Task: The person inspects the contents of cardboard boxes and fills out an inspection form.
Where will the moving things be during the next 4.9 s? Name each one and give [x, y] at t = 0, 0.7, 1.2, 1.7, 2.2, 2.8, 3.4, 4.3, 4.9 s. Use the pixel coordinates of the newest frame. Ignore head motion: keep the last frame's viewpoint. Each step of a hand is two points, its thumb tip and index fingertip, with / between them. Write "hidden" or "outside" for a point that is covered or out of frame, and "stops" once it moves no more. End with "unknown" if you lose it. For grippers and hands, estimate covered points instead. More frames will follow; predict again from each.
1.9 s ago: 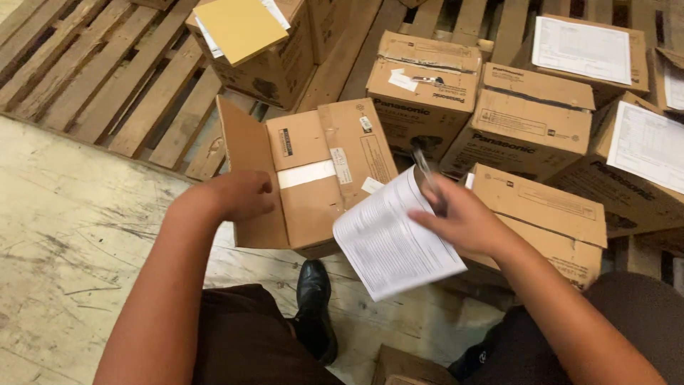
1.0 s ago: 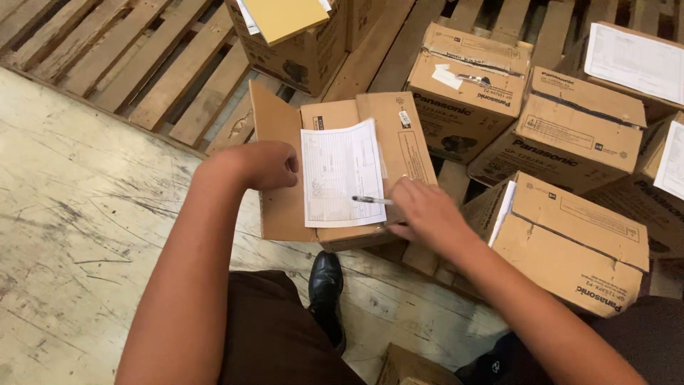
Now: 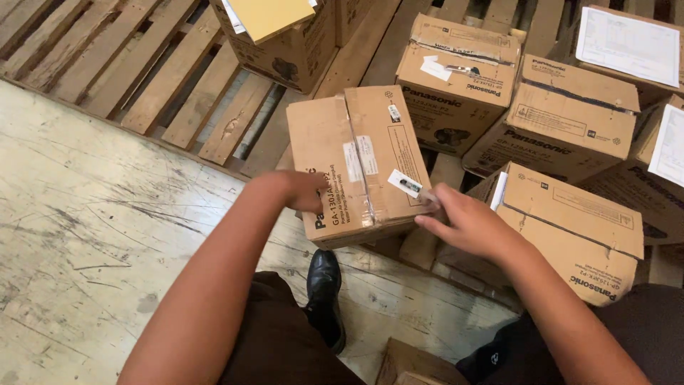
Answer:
clear pen with black cap: [423, 194] [544, 222] [537, 204] outside [580, 197] [566, 226] [574, 225] stops
roll of clear tape with blue core: hidden [290, 183] [277, 177] [354, 57] [546, 209] stops
left hand: [321, 206]/[329, 186] [267, 211]/[271, 186] [270, 197]/[271, 187] [331, 102]/[335, 90] [513, 227]/[526, 216] [462, 219]/[477, 204] [293, 187]/[302, 167] [315, 135]/[293, 113] [324, 132]/[297, 116]
right hand: [420, 220]/[432, 210] [515, 239]/[522, 241] [524, 220]/[527, 206] [677, 204]/outside [613, 238]/[612, 211] [607, 257]/[613, 230] [658, 243]/[645, 235] [410, 216]/[440, 200] [419, 213]/[428, 208]

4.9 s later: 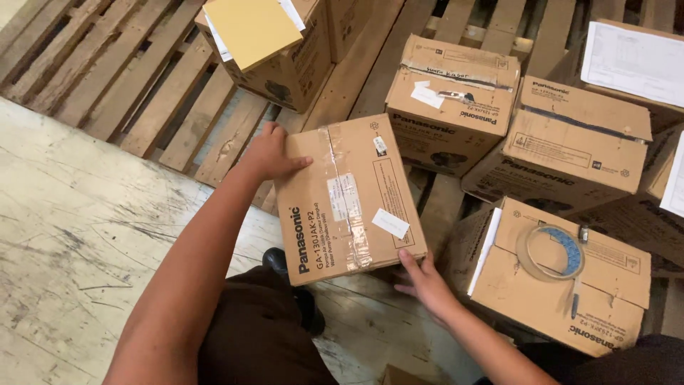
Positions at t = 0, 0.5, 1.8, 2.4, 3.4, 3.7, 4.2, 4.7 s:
Panasonic GA-130JAK cardboard box: [348, 201] [334, 210] [325, 146] [316, 134] [319, 135] [320, 130] [296, 147] [299, 149]
left hand: [311, 161]/[285, 143] [276, 174]/[254, 161] [300, 89]/[288, 99] [301, 74]/[290, 82] [282, 130]/[279, 139] [277, 125]/[276, 137] [264, 185]/[259, 179] [259, 108]/[235, 86]
right hand: [405, 251]/[419, 240] [388, 262]/[428, 226] [354, 208]/[391, 183] [340, 197]/[375, 175] [345, 205]/[373, 175] [337, 198]/[373, 165] [350, 154]/[366, 143] [335, 174]/[355, 183]

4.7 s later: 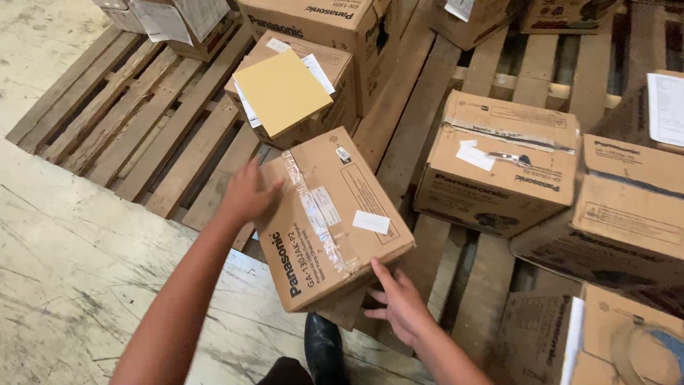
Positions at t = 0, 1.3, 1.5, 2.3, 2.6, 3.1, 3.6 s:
Panasonic GA-130JAK cardboard box: [329, 221] [293, 231] [281, 216] [291, 209] [269, 203] [239, 185] [244, 193]
left hand: [287, 183]/[261, 159] [208, 207]/[216, 240] [193, 196]/[201, 228] [194, 177]/[202, 208] [163, 171]/[176, 205] [137, 173]/[160, 197] [202, 204]/[172, 202]
right hand: [376, 261]/[394, 262] [325, 315]/[364, 256] [312, 294]/[350, 240] [305, 278]/[336, 246] [284, 264]/[310, 234] [264, 237]/[309, 209] [327, 349]/[320, 325]

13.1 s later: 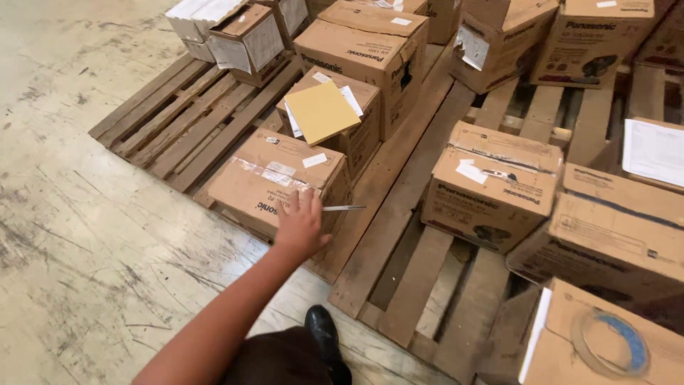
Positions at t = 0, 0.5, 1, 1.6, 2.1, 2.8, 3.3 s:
clear pen with black cap: [340, 207] [339, 217] [301, 228] [430, 295] [590, 329] [612, 357] [592, 357]
roll of clear tape with blue core: [609, 343] [609, 343] [609, 343] [608, 349] outside outside outside
left hand: [329, 241]/[316, 207] [316, 210]/[315, 209] [281, 229]/[284, 218] [435, 327]/[427, 330] [581, 376]/[581, 356] outside/[606, 373] outside/[579, 378]

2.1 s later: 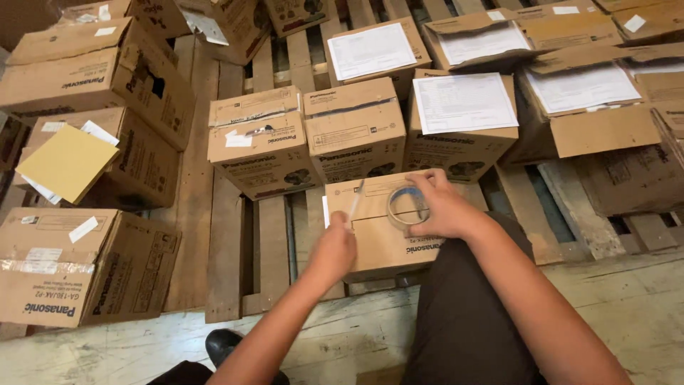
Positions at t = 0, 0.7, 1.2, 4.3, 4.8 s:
clear pen with black cap: [355, 203] [377, 211] [370, 219] [363, 213] [363, 213]
roll of clear tape with blue core: [408, 207] [415, 203] [616, 281] outside hidden
left hand: [350, 239]/[349, 226] [374, 257]/[369, 224] [368, 271]/[360, 239] unknown
right hand: [411, 235]/[407, 180] [419, 226]/[415, 179] [592, 287]/[620, 273] [504, 332]/[499, 316] unknown

